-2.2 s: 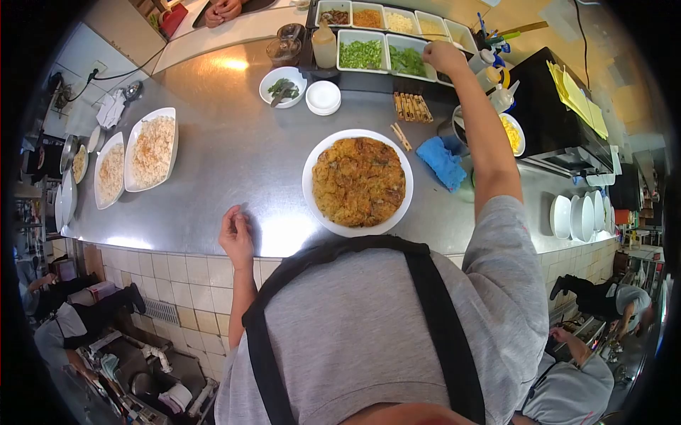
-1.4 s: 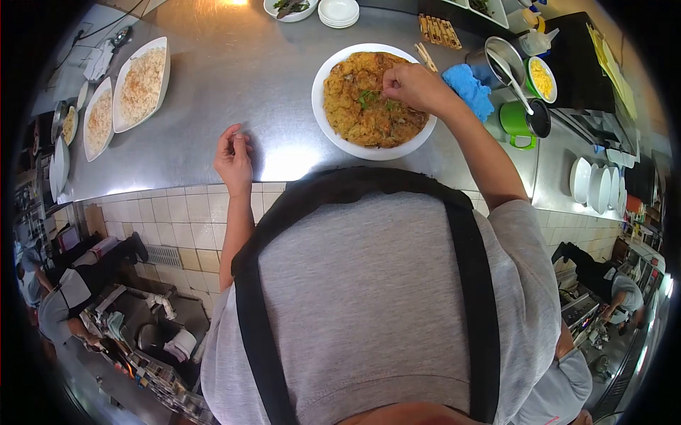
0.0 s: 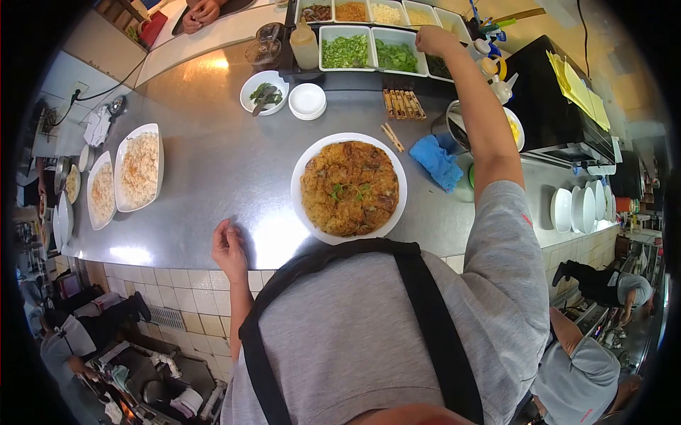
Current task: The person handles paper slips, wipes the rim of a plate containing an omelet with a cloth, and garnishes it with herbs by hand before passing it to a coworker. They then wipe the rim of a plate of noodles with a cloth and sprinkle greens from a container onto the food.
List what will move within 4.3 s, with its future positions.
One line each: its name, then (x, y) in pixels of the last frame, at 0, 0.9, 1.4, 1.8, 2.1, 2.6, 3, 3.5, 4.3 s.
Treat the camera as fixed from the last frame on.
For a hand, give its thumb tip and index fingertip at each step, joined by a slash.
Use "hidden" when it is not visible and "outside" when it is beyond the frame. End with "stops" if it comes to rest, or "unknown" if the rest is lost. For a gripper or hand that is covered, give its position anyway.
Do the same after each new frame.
cilantro sprig: hidden (396, 26) (408, 56) (341, 161) (338, 223) (344, 228) (344, 228) (351, 236) (354, 207)
left hand: (231, 228)/(230, 222) (230, 228)/(229, 222) (231, 230)/(230, 222) (231, 231)/(230, 222) (233, 231)/(233, 223) (238, 230)/(237, 223) (305, 226)/(306, 219) (351, 207)/(351, 198) (340, 174)/(329, 173)
right hand: (418, 45)/(419, 42) (413, 35)/(413, 35) (426, 50)/(429, 53) (372, 134)/(374, 128) (363, 209)/(363, 205) (370, 187)/(370, 181) (367, 208)/(369, 202) (369, 202)/(367, 195) (361, 171)/(358, 165)

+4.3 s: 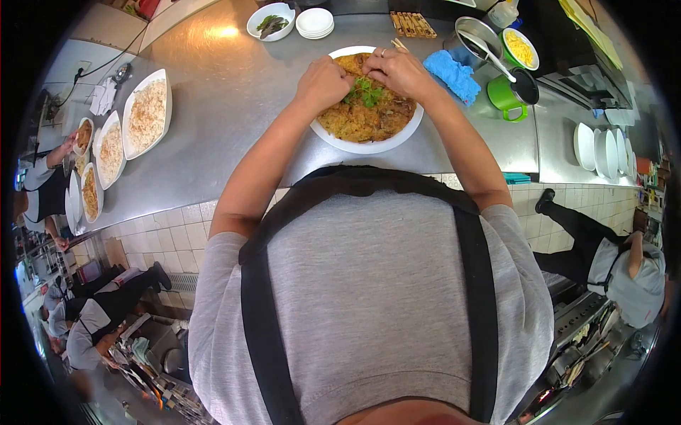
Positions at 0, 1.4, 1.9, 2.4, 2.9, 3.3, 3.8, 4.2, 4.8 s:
round white plate with omelet: (365, 100) (365, 100) (365, 100) (365, 100) (332, 111) (322, 103) (323, 104) (327, 107) (338, 114)
cilantro sprig: (366, 92) (338, 105) stops
blue cloth: (452, 76) (445, 76) (462, 116) (456, 90) (440, 80) (355, 47) (404, 79) (462, 99) (462, 99)
wooden clothespin marker: (400, 46) (400, 46) (400, 46) (400, 46) (400, 46) (400, 46) (400, 46) (395, 44) (359, 56)
left hand: (351, 79)/(340, 80) (366, 72)/(365, 59) (444, 109)/(442, 96) (291, 108)/(290, 99) (274, 114)/(273, 97) (270, 91)/(274, 75) (270, 91)/(276, 76) (272, 100)/(276, 83) (282, 126)/(278, 111)
right hand: (373, 74)/(369, 68) (453, 92)/(455, 78) (462, 117)/(463, 105) (432, 93)/(428, 89) (442, 88)/(438, 75) (362, 50)/(354, 40) (411, 80)/(407, 78) (395, 48)/(398, 41) (359, 46)/(363, 40)

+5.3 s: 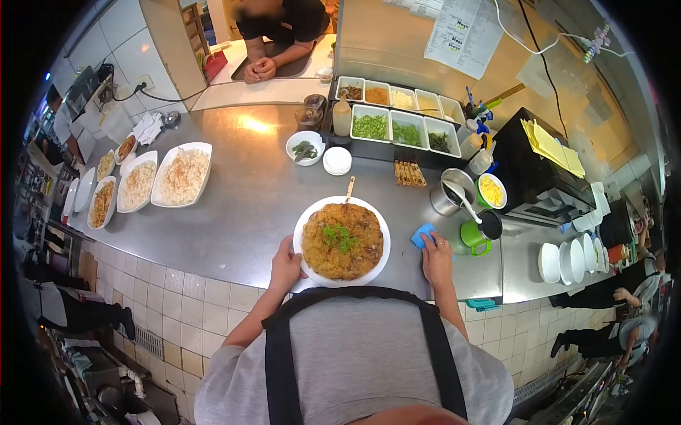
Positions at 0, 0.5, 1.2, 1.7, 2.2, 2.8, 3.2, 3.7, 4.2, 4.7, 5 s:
blue cloth: (425, 235) (405, 255) (434, 243) stops
small square bowl of fried rice: (104, 166) (104, 166) (104, 166) (104, 166) (104, 166) (109, 162) (110, 163) (108, 164) (107, 166) (103, 162) (100, 150)
left hand: (298, 256)/(294, 235) (286, 255)/(283, 242) (153, 238)/(164, 245) (170, 223)/(181, 237) (99, 169)/(100, 166) (108, 164)/(108, 166) (109, 165)/(108, 167) (104, 163)/(103, 165) (102, 178)/(102, 179) (98, 175)/(102, 173) (92, 168)/(96, 165)
right hand: (425, 247)/(425, 234) (413, 262)/(408, 250) (331, 228)/(332, 220) (255, 267)/(255, 262) (238, 256)/(239, 241) (231, 244)/(232, 230) (230, 244)/(230, 228) (226, 240)/(230, 227) (227, 239)/(233, 225) (230, 240)/(232, 224) (230, 234)/(235, 219)

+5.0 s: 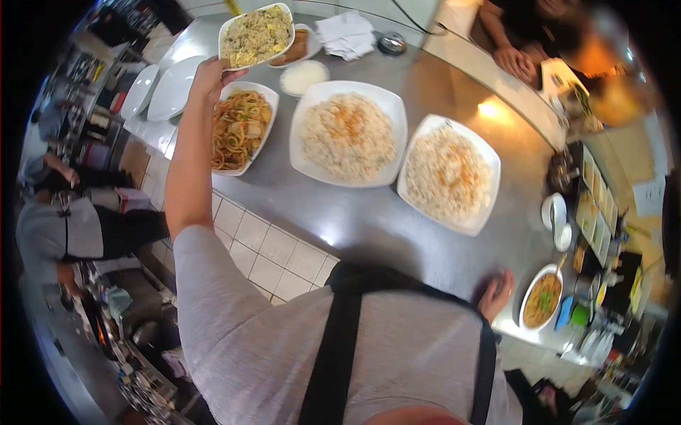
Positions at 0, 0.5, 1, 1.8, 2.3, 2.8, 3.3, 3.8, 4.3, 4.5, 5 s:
wooden clothespin marker: (561, 262) (561, 262) (561, 262) (561, 262) (561, 262) (561, 262) (561, 262) (561, 262) (558, 267) (566, 260) (543, 275)
small square bowl of fried rice: (256, 36) (525, 249) (562, 304) (573, 311) (572, 308) (573, 311) (564, 303) (510, 275) (522, 294) stops
left hand: (228, 64)/(235, 60) (485, 242)/(492, 226) (540, 303)/(544, 289) (555, 306)/(556, 294) (558, 309)/(557, 297) (559, 309)/(559, 299) (544, 306)/(545, 292) (480, 287)/(476, 272) (493, 299)/(495, 285) stops
right hand: (495, 282)/(506, 271) (525, 279)/(530, 254) (562, 321)/(573, 307) (561, 330)/(572, 329) (560, 327)/(584, 321) (558, 323)/(586, 313) (571, 325)/(588, 315) (563, 317)/(560, 314) (564, 258)/(560, 256) (567, 251)/(565, 250) (540, 270)/(542, 268)

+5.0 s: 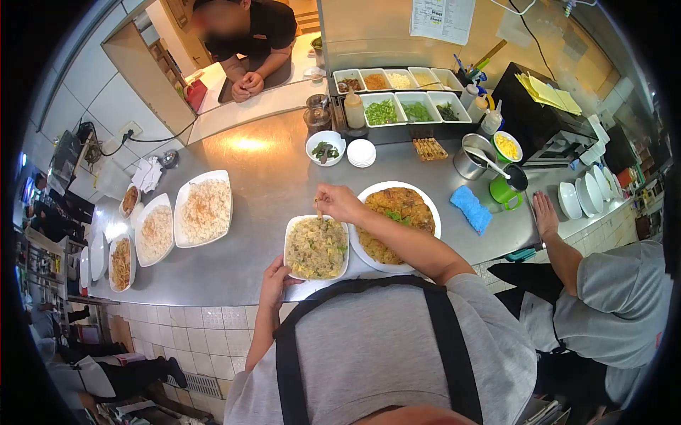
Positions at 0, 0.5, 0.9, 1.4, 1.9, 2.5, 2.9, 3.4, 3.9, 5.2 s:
round white plate with omelet: (396, 224) (396, 224) (396, 224) (396, 226) (389, 234) (320, 200) (270, 144) (280, 133) (264, 75) (264, 75)
wooden clothespin marker: (318, 207) (323, 210) (322, 212) (290, 180) (194, 125) (216, 107) stops
small square bowl of fried rice: (316, 248) (317, 246) (317, 245) (294, 216) (215, 141) (244, 62) stops
left hand: (290, 269)/(294, 253) (289, 268)/(291, 252) (290, 270)/(290, 252) (260, 240)/(265, 228) (190, 162)/(192, 158) (202, 146)/(204, 143) (179, 206)/(184, 201) (196, 275)/(202, 271) (235, 264)/(234, 258) (241, 255)/(232, 251)
right hand: (315, 206)/(322, 202) (317, 209)/(325, 205) (350, 198)/(353, 183) (438, 235)/(437, 235) (426, 250)/(430, 243) (349, 200)/(354, 192) (285, 141)/(289, 137) (289, 135)/(294, 132) (290, 82)/(285, 73) (400, 11)/outside

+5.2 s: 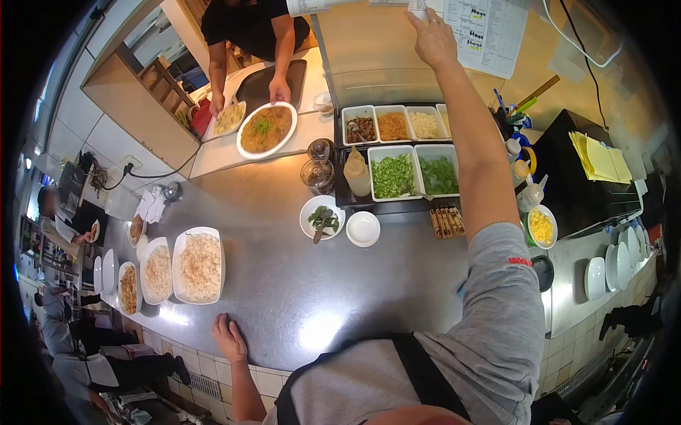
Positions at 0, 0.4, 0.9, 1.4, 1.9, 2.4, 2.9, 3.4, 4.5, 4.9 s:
blue cloth: (462, 288) (462, 288) (462, 288) (462, 288) (462, 288) (462, 288) (462, 288) (462, 288) (465, 296) (452, 305)
square white plate of noodles: (129, 288) (129, 288) (129, 288) (129, 288) (129, 288) (129, 288) (129, 291) (129, 297) (342, 343) (360, 319)
left hand: (231, 323)/(223, 316) (231, 323)/(223, 316) (231, 323)/(224, 316) (231, 322)/(223, 315) (230, 325)/(224, 318) (213, 332)/(211, 329) (139, 305)/(145, 303) (135, 311)/(137, 305) (302, 365)/(311, 351) (307, 314)/(311, 303)
right hand: (425, 32)/(414, 10) (428, 29)/(419, 7) (428, 28)/(418, 4) (426, 29)/(418, 8) (352, 97)/(348, 103) (295, 345)/(290, 341) (270, 312)/(270, 306) (231, 315)/(233, 301) (463, 312)/(466, 297) (449, 309)/(449, 293)

